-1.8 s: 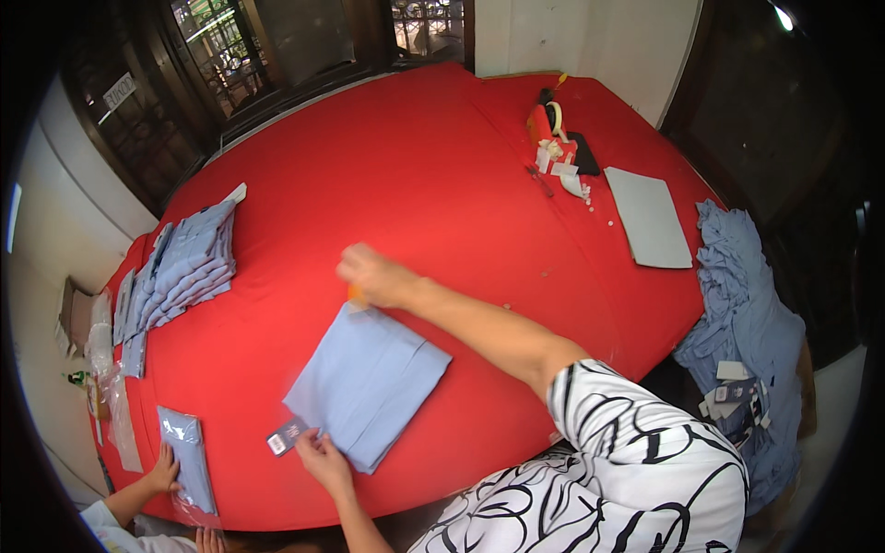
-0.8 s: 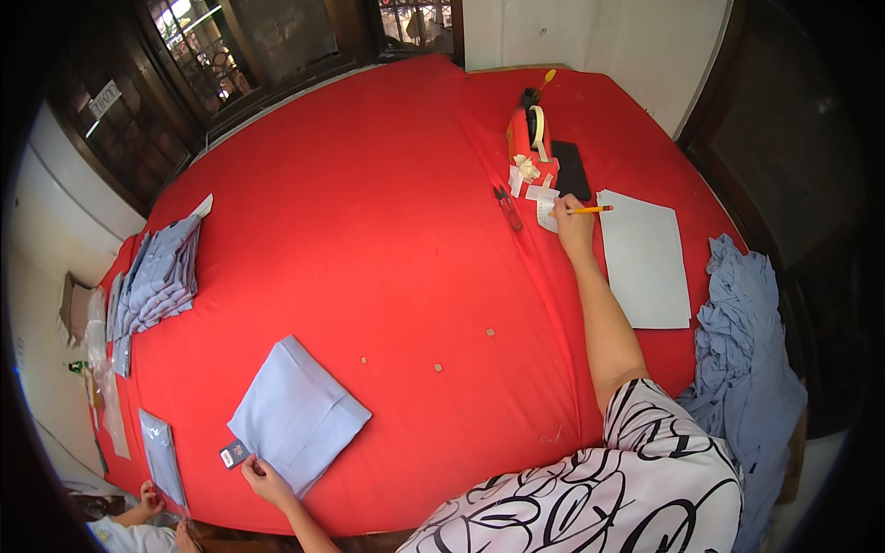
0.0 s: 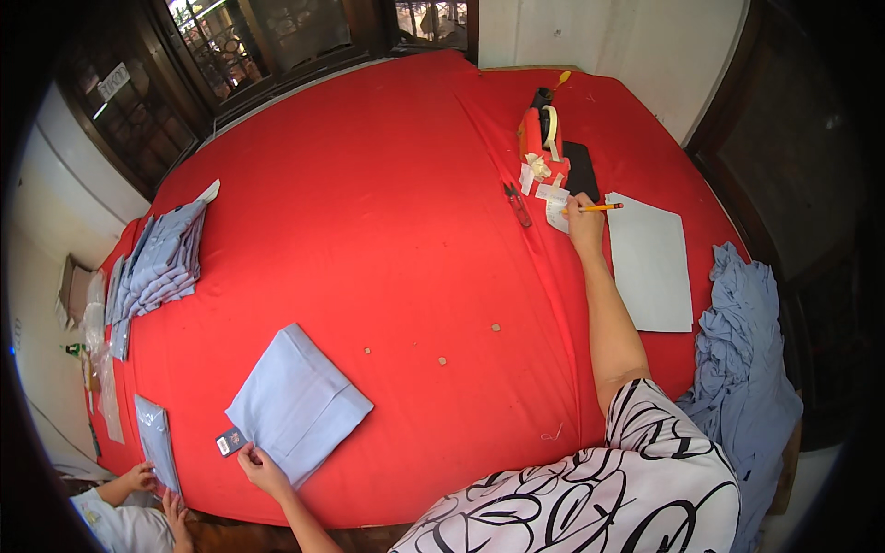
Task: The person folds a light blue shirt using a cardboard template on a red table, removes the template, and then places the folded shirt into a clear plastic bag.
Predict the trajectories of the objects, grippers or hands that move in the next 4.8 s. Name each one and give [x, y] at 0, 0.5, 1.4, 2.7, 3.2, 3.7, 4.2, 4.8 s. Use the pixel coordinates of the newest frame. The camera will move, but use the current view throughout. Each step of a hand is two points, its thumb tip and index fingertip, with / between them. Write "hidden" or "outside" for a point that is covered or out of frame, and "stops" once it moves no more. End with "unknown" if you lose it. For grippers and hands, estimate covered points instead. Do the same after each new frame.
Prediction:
folded light blue shirt with hang tag: [297, 404] [298, 403] [302, 396] [302, 398] [302, 392] [298, 395] [315, 401] [324, 428]
yellow pencil: [599, 207] [606, 205] [502, 211] stops
left hand: [254, 450]/[251, 445] [254, 451]/[250, 445] [259, 446]/[255, 441] [255, 442]/[251, 442] [277, 440]/[265, 452] [273, 442]/[264, 455] [297, 446]/[283, 456] [322, 485]/[316, 484]
right hand: [569, 196]/[569, 207] [580, 193]/[573, 205] [535, 172]/[526, 170] [490, 486]/[473, 488] [504, 460]/[496, 459] [495, 481]/[493, 478] [566, 202]/[567, 195] [376, 449]/[344, 461]

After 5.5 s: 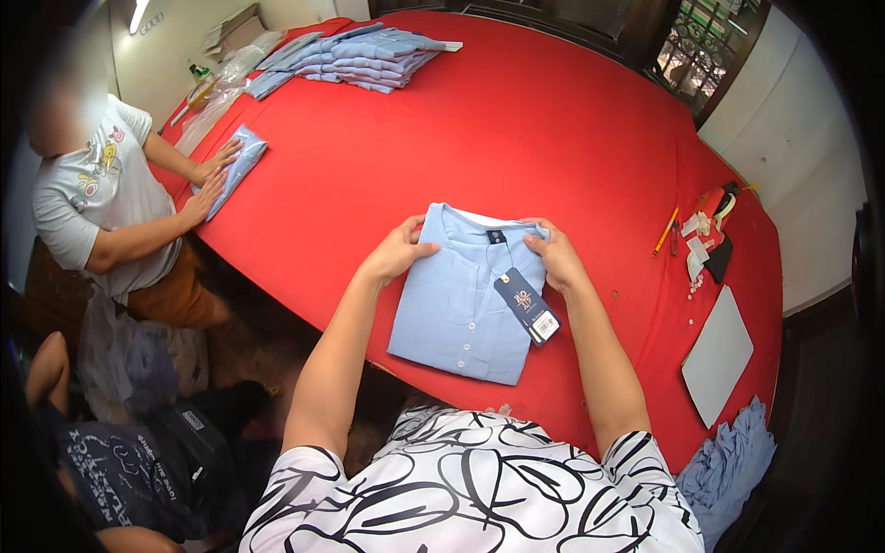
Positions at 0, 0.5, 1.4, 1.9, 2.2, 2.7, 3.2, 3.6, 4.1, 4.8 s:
folded light blue shirt with hang tag: [467, 294] [467, 298] [481, 292] [470, 297] [479, 294] [496, 294] [497, 293] [496, 294] [496, 293] [501, 286]
left hand: [438, 247]/[432, 222] [447, 227]/[445, 208] [422, 331]/[471, 311] [217, 162]/[208, 141] [327, 198]/[305, 189] [326, 205]/[307, 196] stops
right hand: [523, 237]/[518, 222] [534, 249]/[529, 239] [534, 249]/[531, 240] [532, 248]/[531, 225] [543, 251]/[535, 238] [552, 250]/[544, 233] [553, 247]/[545, 230] stops

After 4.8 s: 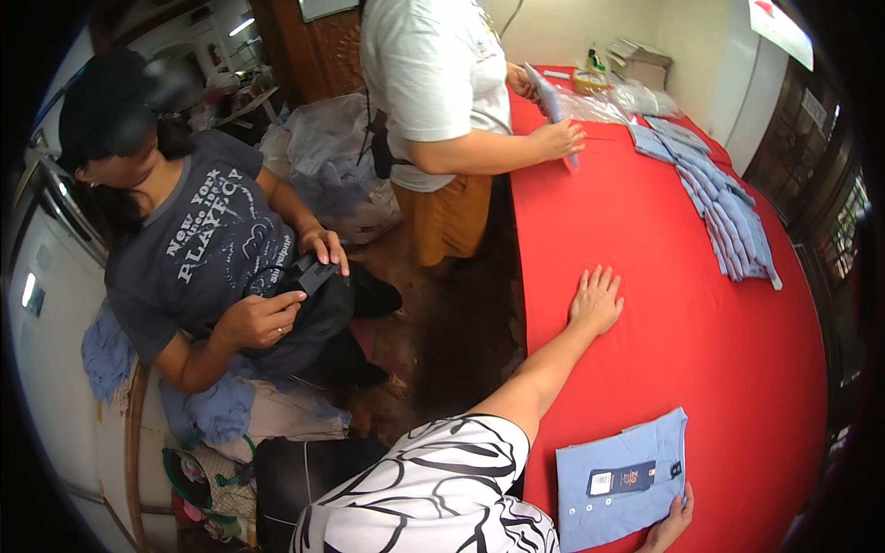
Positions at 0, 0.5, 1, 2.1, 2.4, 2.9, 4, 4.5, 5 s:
folded light blue shirt with hang tag: [622, 480] [627, 471] [627, 473] [626, 492] [610, 479] [608, 487] [631, 534] [613, 536] [624, 480]
clear plastic bag: hidden hidden hidden hidden hidden hidden [579, 104] [581, 102] [582, 145]
stack of clear plastic bags: [588, 108] [588, 108] [588, 108] [588, 108] [588, 108] [588, 108] [588, 108] [555, 94] [559, 102]
right hand: [677, 499]/[687, 483] [683, 491]/[690, 480] [687, 491]/[690, 479] [668, 492]/[678, 479] [670, 495]/[678, 483] [664, 502]/[674, 489] [666, 521]/[673, 510] [661, 529]/[669, 519] [710, 441]/[721, 436]

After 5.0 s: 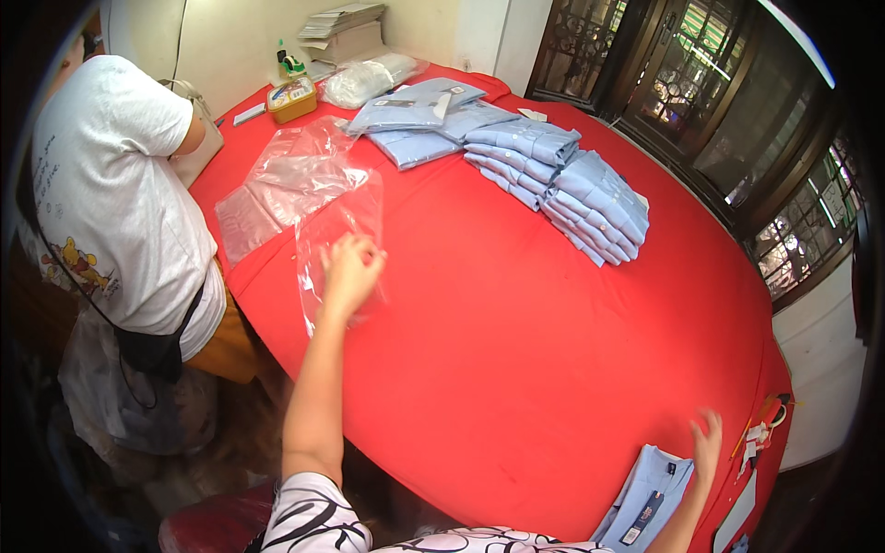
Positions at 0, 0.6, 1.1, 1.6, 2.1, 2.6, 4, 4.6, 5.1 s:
clear plastic bag: [339, 242] [395, 255] [475, 301] [662, 399] [642, 470] [619, 516] outside outside [612, 528]
stack of clear plastic bags: [270, 200] [274, 192] [336, 193] [331, 177] [346, 202] stops
left hand: [380, 253]/[372, 257] [275, 222]/[271, 209] [322, 215]/[316, 209] [302, 186]/[294, 178] [603, 413]/[605, 423] [631, 460]/[632, 432] [626, 537]/[617, 507] [616, 551]/[615, 547] [607, 509]/[602, 510]
right hand: [686, 429]/[691, 415] [459, 270]/[457, 259] [562, 344]/[555, 349] [682, 478]/[680, 472] [622, 544]/[624, 516] outside [662, 544]/[659, 540] [675, 524]/[670, 525] [655, 501]/[651, 498]

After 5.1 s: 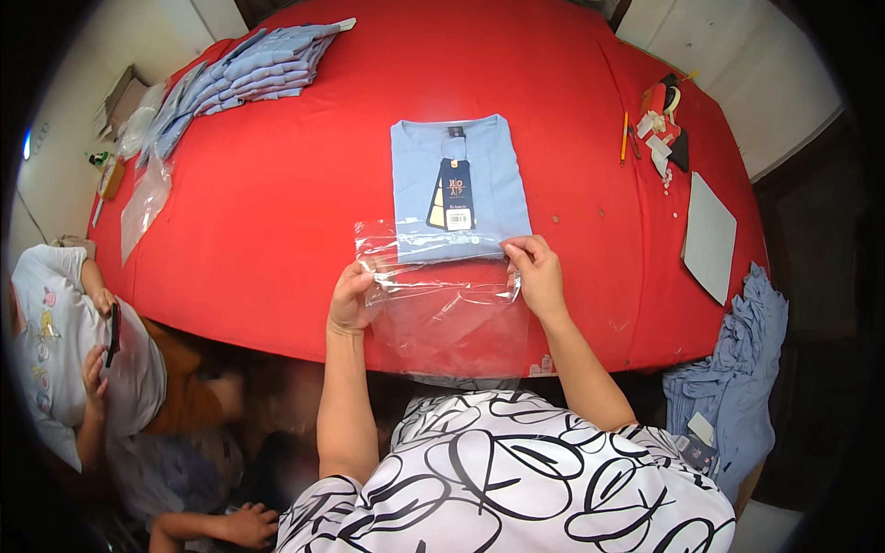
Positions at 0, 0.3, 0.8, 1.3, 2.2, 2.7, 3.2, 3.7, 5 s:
folded light blue shirt with hang tag: [459, 189] [459, 189] [459, 189] [459, 189] [427, 202] [403, 213] [401, 213] [402, 208] [411, 237]
clear plastic bag: [445, 301] [444, 294] [460, 293] [463, 265] [430, 199] [407, 207] [410, 215] [403, 209] [414, 238]
left hand: [376, 272]/[379, 278] [401, 229]/[394, 235] [410, 235]/[406, 202] [399, 182]/[400, 178] [444, 106]/[426, 94] [466, 186]/[456, 168] [368, 214]/[351, 192] [379, 245]/[353, 207] [383, 249]/[366, 228]
right hand: [513, 247]/[505, 246] [525, 246]/[526, 238] [535, 224]/[533, 221] [510, 170]/[514, 168] [506, 157]/[503, 159] [724, 430]/[740, 438] [721, 354]/[732, 359] [490, 194]/[502, 187] [439, 253]/[425, 216]

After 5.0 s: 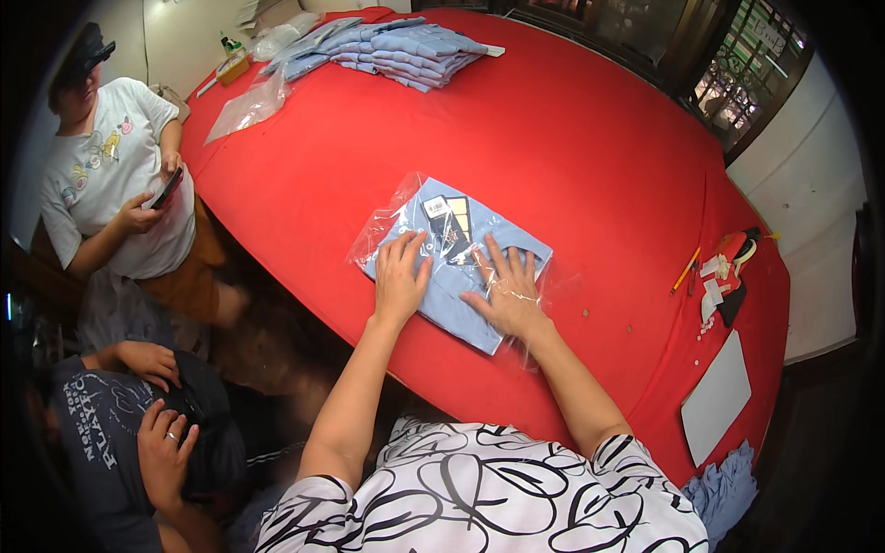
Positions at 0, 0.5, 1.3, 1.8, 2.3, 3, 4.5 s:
folded light blue shirt with hang tag: [456, 263] [461, 263] [465, 266] [460, 265] [443, 251] [494, 230] [500, 229]
clear plastic bag: [459, 265] [467, 268] [467, 269] [457, 266] [457, 276] [499, 265] [506, 266]
left hand: [428, 260]/[424, 235] [451, 249]/[454, 225] [520, 374]/[514, 342] [518, 361]/[533, 334] [485, 306]/[472, 276] [461, 316]/[467, 292] [457, 316]/[488, 303]
right hand: [472, 289]/[479, 252] [508, 312]/[513, 277] [523, 339]/[517, 316] [516, 325]/[510, 316] [489, 305]/[475, 298] [524, 337]/[510, 315] [492, 362]/[495, 358]

